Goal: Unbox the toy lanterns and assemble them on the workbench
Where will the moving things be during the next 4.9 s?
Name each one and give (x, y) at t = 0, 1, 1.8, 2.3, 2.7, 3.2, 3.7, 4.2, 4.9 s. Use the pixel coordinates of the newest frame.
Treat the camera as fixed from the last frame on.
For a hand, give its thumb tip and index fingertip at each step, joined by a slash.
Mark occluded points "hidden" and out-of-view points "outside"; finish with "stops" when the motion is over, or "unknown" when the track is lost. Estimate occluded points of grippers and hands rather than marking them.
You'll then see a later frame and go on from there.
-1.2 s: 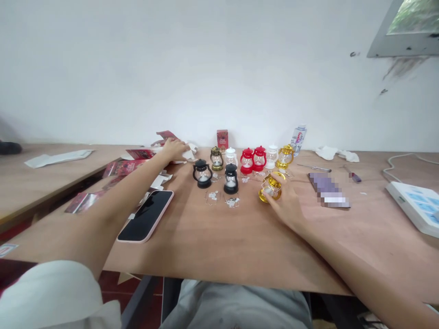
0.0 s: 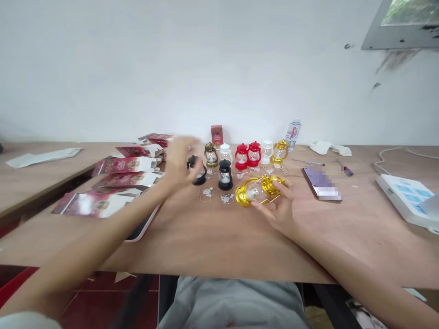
gold toy lantern: (259, 190) (236, 195) (234, 191) (235, 194) (238, 197) (241, 199) (225, 182) (214, 181) (233, 204)
thin wire lantern handle: hidden (256, 189) (250, 192) (264, 194) (265, 198) (265, 197) (265, 196) (248, 196) hidden
small white battery cover: hidden hidden hidden hidden hidden hidden hidden (205, 175) (240, 203)
left hand: (202, 158)/(202, 139) (238, 206)/(237, 187) (234, 201)/(234, 181) (237, 204)/(228, 187) (240, 205)/(231, 192) (242, 207)/(234, 194) (226, 190)/(214, 177) (222, 184)/(202, 168) (241, 211)/(242, 193)
right hand: (253, 202)/(274, 184) (254, 203)/(258, 192) (252, 204)/(249, 206) (264, 180)/(262, 187) (261, 184)/(260, 190) (260, 185)/(261, 192) (267, 178)/(266, 184) (248, 198)/(249, 200) (247, 207)/(242, 204)

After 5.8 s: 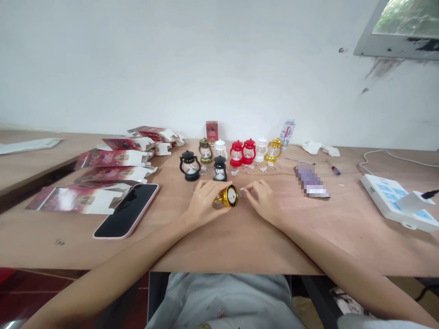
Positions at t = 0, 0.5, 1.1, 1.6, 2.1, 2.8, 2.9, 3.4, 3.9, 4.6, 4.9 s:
small white battery cover: (232, 196) (234, 197) (234, 199) (235, 200) (238, 200) (245, 192) stops
left hand: (229, 202)/(232, 185) (230, 204)/(234, 187) (231, 204)/(235, 188) (234, 208)/(236, 188) (235, 208)/(238, 188) (229, 202)/(234, 187) (230, 203)/(234, 187) (233, 205)/(235, 189) (235, 209)/(237, 190) stops
right hand: (246, 191)/(246, 193) (248, 189)/(243, 185) (240, 200)/(233, 198) (241, 200)/(235, 198) (242, 195)/(243, 200) (248, 188)/(245, 187) (244, 196)/(240, 195) (237, 205)/(230, 204) (235, 204)/(236, 207) (238, 202)/(232, 203) (238, 203)/(233, 202)

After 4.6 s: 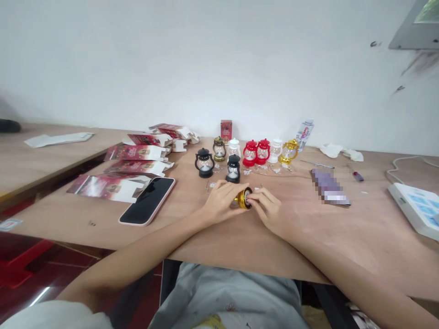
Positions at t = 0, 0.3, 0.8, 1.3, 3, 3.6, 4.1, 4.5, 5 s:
gold toy lantern: (242, 197) (243, 197) (242, 194) (238, 189) (232, 185) (239, 185) (261, 176) (254, 170) (252, 170)
left hand: (249, 207)/(249, 187) (249, 207)/(249, 187) (247, 205)/(247, 184) (242, 193)/(249, 183) (233, 187)/(247, 179) (242, 206)/(251, 208) (239, 195)/(249, 191) (231, 187)/(234, 186) (227, 186)/(231, 184)
right hand: (251, 201)/(245, 201) (251, 202)/(246, 201) (258, 188)/(257, 190) (253, 188)/(247, 198) unknown

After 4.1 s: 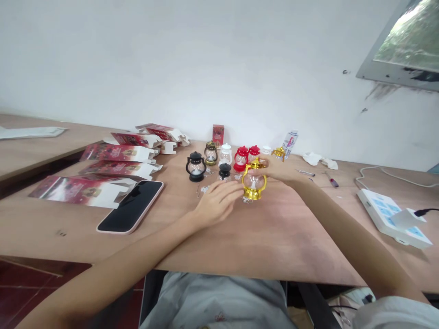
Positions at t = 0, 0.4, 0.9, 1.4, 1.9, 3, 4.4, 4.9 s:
gold toy lantern: (254, 182) (246, 175) stops
bronze toy lantern: hidden hidden hidden hidden hidden hidden (273, 172) (273, 182)
red cardboard lantern box: (218, 135) (218, 135) (218, 135) (216, 134) (216, 139) (233, 179) (220, 161) (236, 190)
left hand: (232, 200)/(242, 196) (223, 192)/(227, 191) (219, 191)/(223, 189) (232, 212)/(233, 212) (231, 209)/(230, 210) (215, 175)/(216, 173) (203, 166)/(198, 159) (233, 216)/(226, 183)
right hand: (247, 174)/(248, 167) (241, 172)/(245, 164) (252, 142)/(252, 142) (223, 135)/(221, 122) (215, 141)/(217, 128) (271, 181)/(264, 170) (293, 164)/(290, 165) (280, 167)/(277, 167)

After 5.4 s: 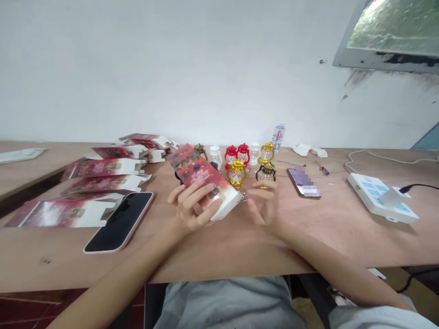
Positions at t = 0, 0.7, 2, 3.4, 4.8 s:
bronze toy lantern: (265, 175) (265, 175) (265, 175) (265, 175) (229, 184)
red cardboard lantern box: (204, 181) (205, 185) (206, 185) (70, 194) (70, 192)
left hand: (216, 208)/(215, 201) (226, 208)/(224, 196) (220, 201)/(224, 183) (77, 198)/(92, 180) (227, 198)/(219, 180)
right hand: (250, 200)/(249, 191) (226, 214)/(240, 200) (246, 195)/(239, 188) (261, 175)/(261, 163) (243, 195)/(240, 194)

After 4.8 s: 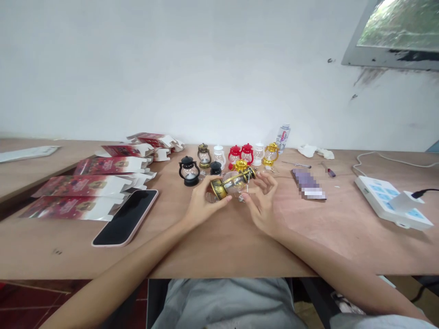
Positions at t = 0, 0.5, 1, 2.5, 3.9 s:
bronze toy lantern: (232, 184) (230, 188) (234, 189) (227, 186) (226, 204)
thin wire lantern handle: (248, 183) (252, 187) (256, 193) (255, 188) (262, 193)
left hand: (230, 197)/(222, 180) (223, 186)/(220, 186) (229, 193)/(221, 191) (220, 185)/(213, 184) (231, 212)/(228, 199)
right hand: (245, 195)/(243, 194) (250, 181)/(250, 187) (252, 181)/(254, 185) (251, 183)/(246, 183) (236, 208)/(231, 210)

